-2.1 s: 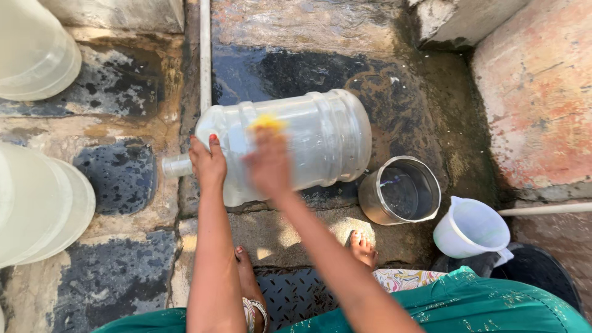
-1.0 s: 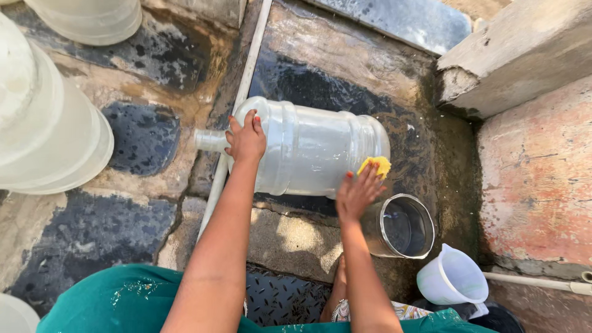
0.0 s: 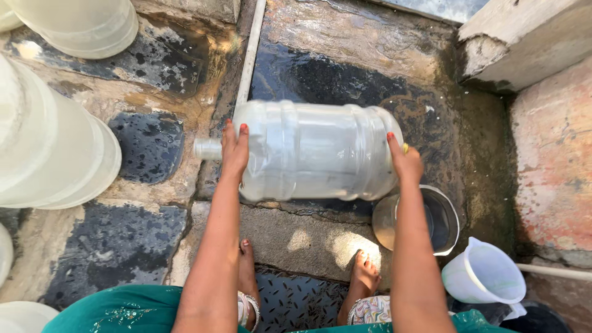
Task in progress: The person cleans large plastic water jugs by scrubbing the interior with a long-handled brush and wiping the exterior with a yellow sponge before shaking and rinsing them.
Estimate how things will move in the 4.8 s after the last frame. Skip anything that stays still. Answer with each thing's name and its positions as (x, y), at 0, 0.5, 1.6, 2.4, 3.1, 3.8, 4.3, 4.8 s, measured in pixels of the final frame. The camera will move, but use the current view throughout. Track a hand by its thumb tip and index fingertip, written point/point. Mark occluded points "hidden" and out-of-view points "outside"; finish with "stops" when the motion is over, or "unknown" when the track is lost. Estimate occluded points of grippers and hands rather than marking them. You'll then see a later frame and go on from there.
large clear plastic water jug: (313, 152) (315, 160) (320, 156) (311, 148) (306, 181) (320, 166) (312, 149) (456, 261)
yellow sponge: (405, 148) (258, 156) (279, 163) (427, 162) hidden (470, 303) (421, 264) outside
left hand: (244, 127)/(228, 121) (243, 128)/(231, 124) (246, 124)/(236, 121) (204, 140)/(191, 144) (336, 140)/(329, 101) (361, 140)/(337, 96) (341, 112)/(307, 79) (320, 325)/(383, 184)
right hand: (390, 136)/(404, 150) (248, 189)/(252, 162) (272, 191)/(279, 161) (338, 176)/(361, 154) (361, 104)/(361, 82) (235, 144)/(262, 100) (357, 217)/(359, 197) (435, 168)/(399, 154)

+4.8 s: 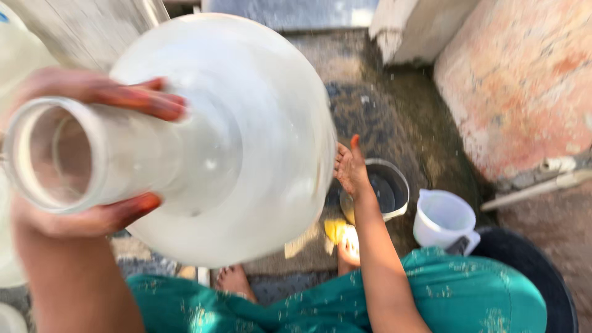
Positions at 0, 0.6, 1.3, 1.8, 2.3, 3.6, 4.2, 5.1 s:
large clear plastic water jug: (222, 141) (228, 151) (244, 141) (171, 146) (240, 174) (240, 168) (236, 142) (225, 139)
left hand: (155, 191)/(118, 93) (114, 170)/(58, 122) (97, 195)/(56, 140) outside (174, 103)/(158, 91) (163, 104)/(149, 97) (145, 94)/(131, 74) (100, 149)/(84, 118)
right hand: (354, 142)/(328, 141) (361, 139)/(335, 129) (364, 139)/(347, 123) (372, 137)/(326, 143) (324, 169)/(305, 172) (329, 174)/(293, 183) (331, 161)/(314, 161) (346, 149)/(334, 141)

